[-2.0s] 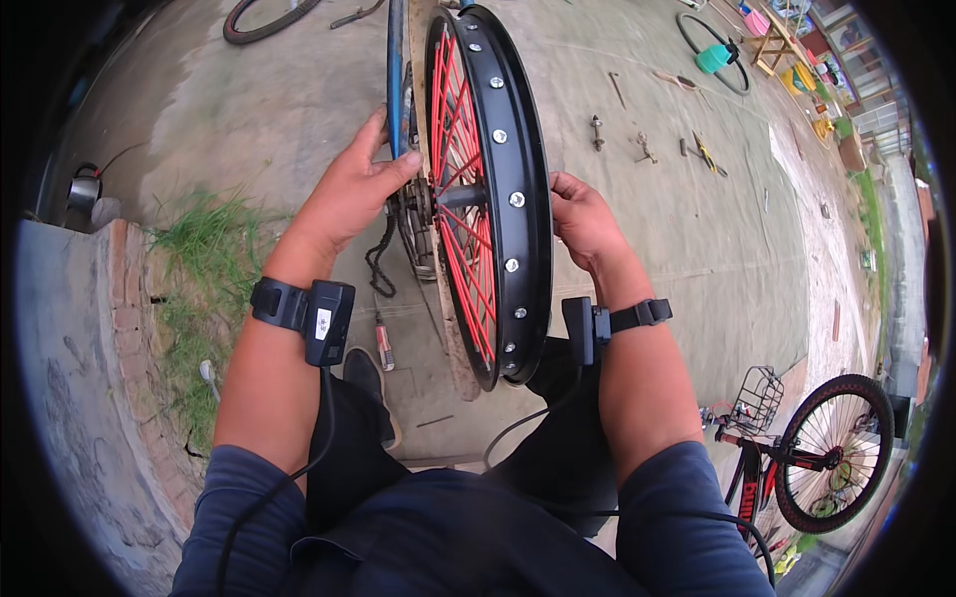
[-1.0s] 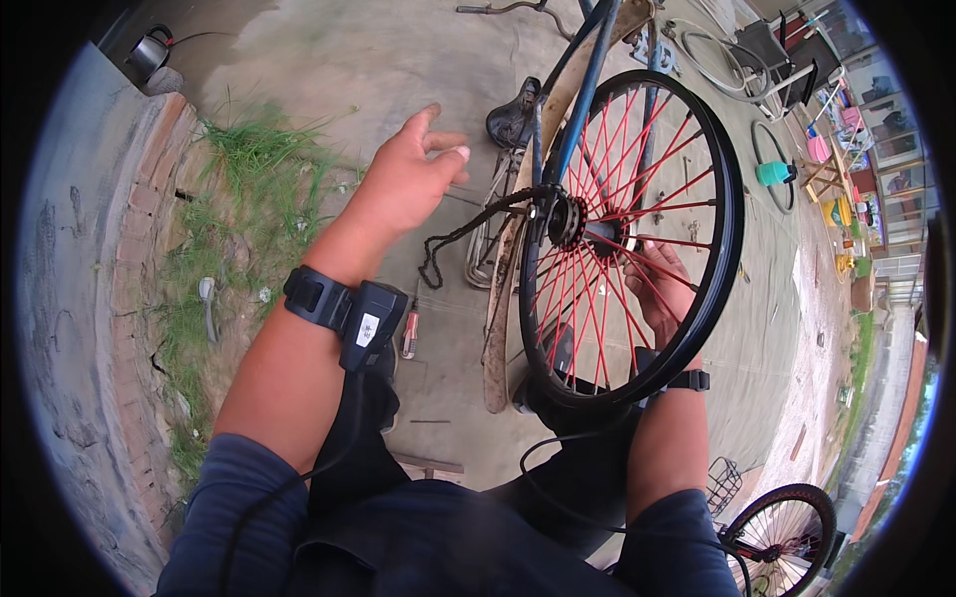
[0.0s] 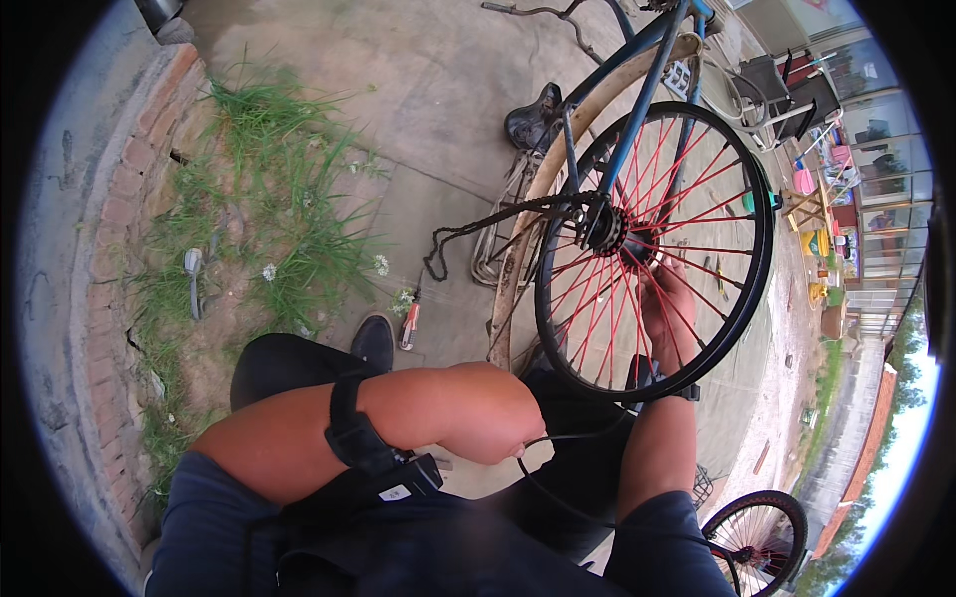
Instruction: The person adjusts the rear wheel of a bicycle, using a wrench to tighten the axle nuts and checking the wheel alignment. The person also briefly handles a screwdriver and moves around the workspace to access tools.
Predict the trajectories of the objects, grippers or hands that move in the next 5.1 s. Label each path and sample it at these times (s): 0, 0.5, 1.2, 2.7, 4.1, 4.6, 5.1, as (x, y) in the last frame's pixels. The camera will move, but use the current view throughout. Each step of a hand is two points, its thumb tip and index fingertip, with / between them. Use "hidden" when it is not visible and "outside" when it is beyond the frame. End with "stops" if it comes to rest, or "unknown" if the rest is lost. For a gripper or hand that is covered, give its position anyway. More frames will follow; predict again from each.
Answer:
left hand: (510, 450)/(502, 438) (498, 414)/(491, 406) (489, 410)/(486, 406) (498, 429)/(481, 413) (506, 163)/(512, 152) (488, 143)/(495, 133) (464, 130)/(473, 121)

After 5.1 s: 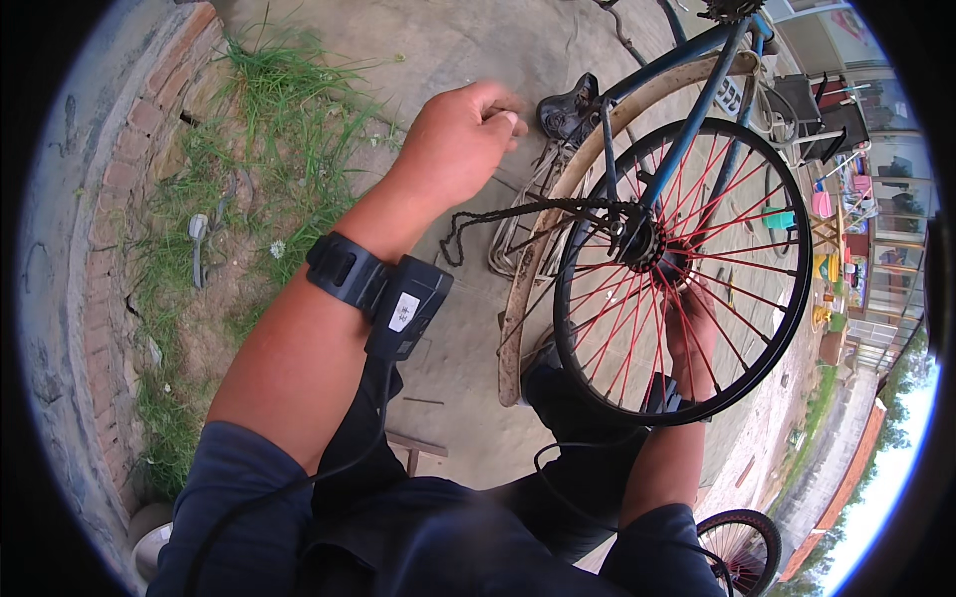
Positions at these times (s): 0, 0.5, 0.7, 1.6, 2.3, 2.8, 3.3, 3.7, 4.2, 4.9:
left hand: (506, 118)/(516, 109) (498, 115)/(508, 106) (498, 115)/(507, 106) (508, 135)/(514, 132) (548, 183)/(532, 183) (543, 184)/(525, 182) stops

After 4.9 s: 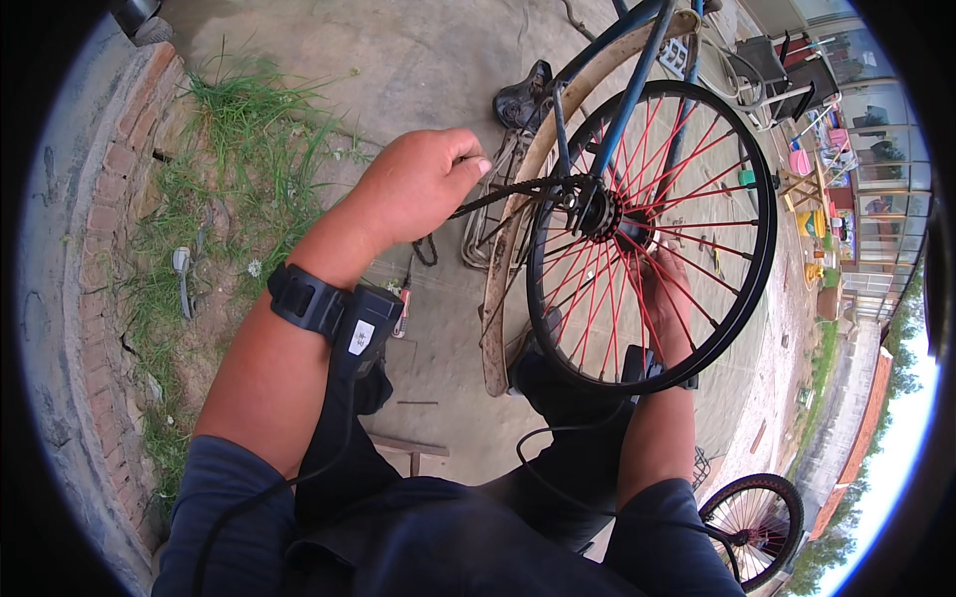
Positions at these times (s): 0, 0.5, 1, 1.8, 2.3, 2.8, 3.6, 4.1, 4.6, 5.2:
left hand: (484, 167)/(470, 168) (485, 167)/(466, 170) (504, 189)/(490, 191) (558, 188)/(546, 221) (557, 196)/(532, 216) (555, 191)/(539, 216) (560, 195)/(536, 219) (542, 175)/(527, 205) (541, 207)/(532, 222) (543, 410)/(532, 410)
right hand: (656, 245)/(653, 238) (653, 251)/(651, 242) (658, 246)/(647, 244) (654, 239)/(638, 252) (667, 233)/(648, 261) (659, 233)/(644, 259) (660, 230)/(642, 252) (694, 265)/(660, 273) (687, 570)/(678, 563) (475, 552)/(467, 550)

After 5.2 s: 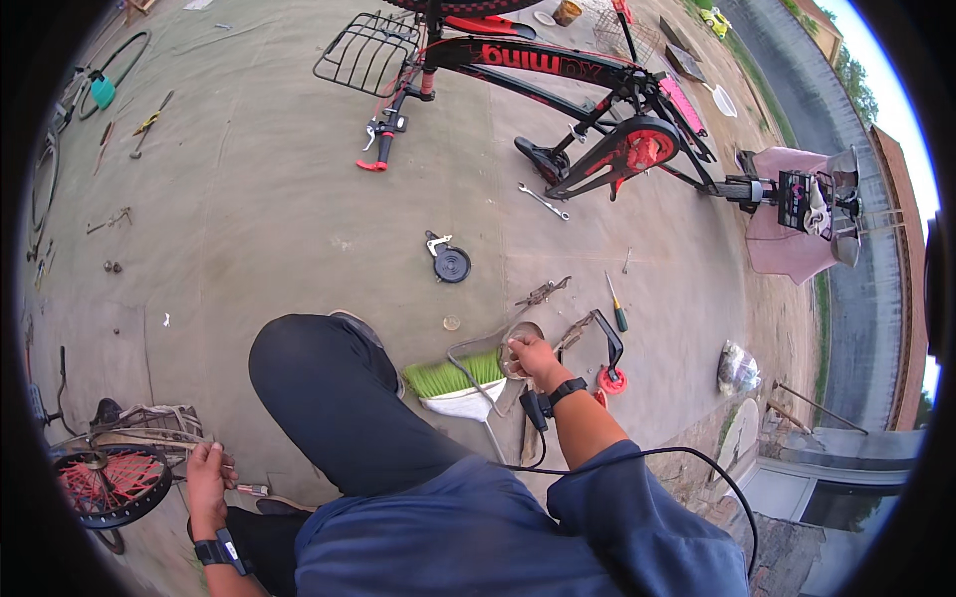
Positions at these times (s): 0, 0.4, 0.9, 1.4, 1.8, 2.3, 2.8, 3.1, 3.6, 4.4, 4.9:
left hand: (214, 445)/(220, 453) (232, 407)/(237, 416) (236, 377)/(239, 387) (254, 398)/(257, 407) (260, 405)/(263, 414) (246, 403)/(250, 409) (249, 409)/(253, 413) (253, 417)/(257, 422) (213, 344)/(214, 359) (670, 27)/(653, 48) (905, 253)/(894, 276)
right hand: (507, 342)/(510, 345) (514, 351)/(513, 356) (530, 385)/(528, 389) (525, 381)/(523, 385) (517, 370)/(514, 372) (509, 362)/(507, 366) (366, 252)/(376, 253) (328, 276)/(341, 276) (561, 407)/(559, 410) (707, 197)/(709, 204) (787, 227)/(776, 228)

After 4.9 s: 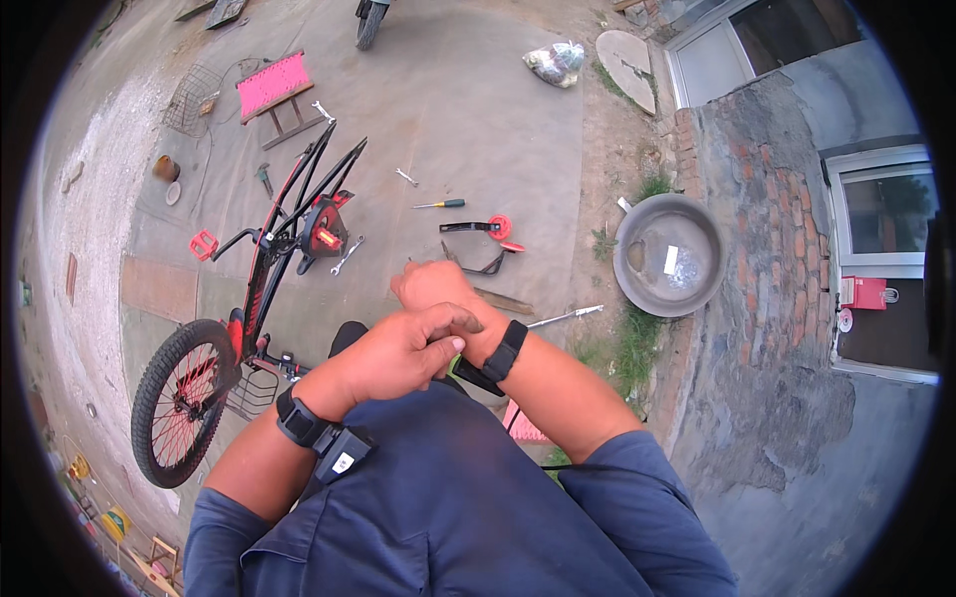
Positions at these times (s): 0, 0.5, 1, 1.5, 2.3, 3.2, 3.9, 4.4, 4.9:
silver open-end wrench: (323, 112) (323, 112) (323, 112) (323, 112) (323, 112) (330, 119) (353, 114) (363, 76) (427, 96)
left hand: (457, 344)/(471, 333) (441, 161)/(458, 164) (453, 48)/(462, 57) outside outside/(387, 1) (389, 90)/(395, 91) (370, 91)/(379, 91) (372, 71)/(380, 69) (427, 107)/(422, 103)
right hand: (413, 300)/(412, 296) (413, 178)/(414, 170) (432, 99)/(435, 98) (465, 42)/(470, 44) (391, 42)/(389, 45) (343, 108)/(332, 109) (360, 105)/(358, 106) (372, 65)/(372, 66) (381, 64)/(377, 76)

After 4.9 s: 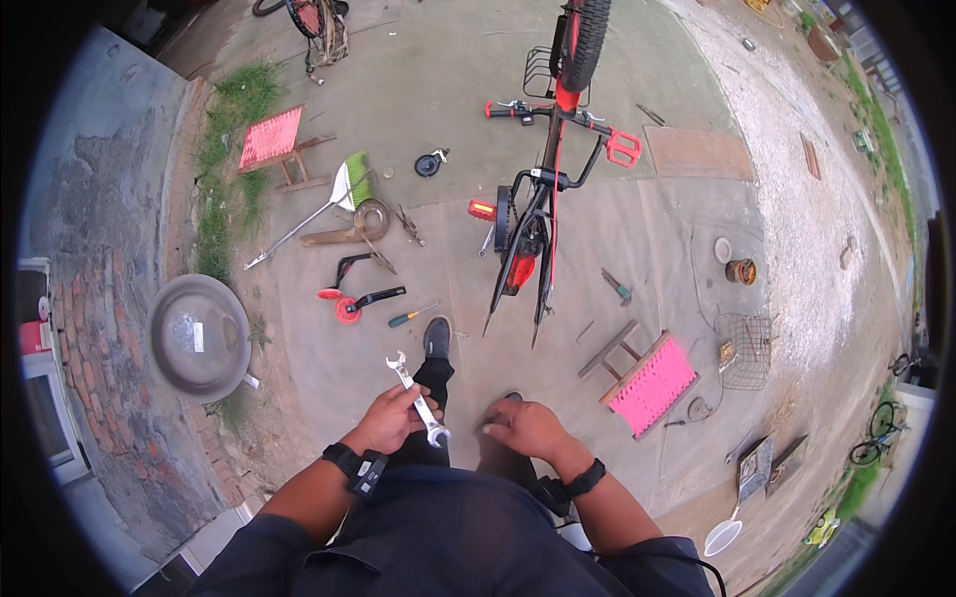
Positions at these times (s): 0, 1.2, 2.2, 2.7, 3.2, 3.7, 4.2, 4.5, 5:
silver open-end wrench: (417, 398) (240, 137) (234, 32) (238, 1) (252, 14) (271, 33) (271, 25) (271, 18) (264, 18)
wooden folding stool with pink woven seat: (282, 146) (282, 146) (282, 146) (282, 146) (282, 146) (282, 146) (292, 122) (300, 107) (305, 103)
left hand: (415, 387)/(425, 393) (252, 175)/(260, 184) (246, 52)/(248, 55) (246, 17)/(249, 21) (262, 28)/(259, 31) (268, 50)/(272, 54) (268, 39)/(275, 42) (269, 28)/(275, 31) (263, 20)/(269, 22)
right hand: (490, 427)/(493, 413) (432, 60)/(441, 62) outside outside (298, 82)/(306, 88) (286, 140)/(294, 147) (300, 119)/(300, 129) (308, 107)/(312, 119) (313, 84)/(322, 90)

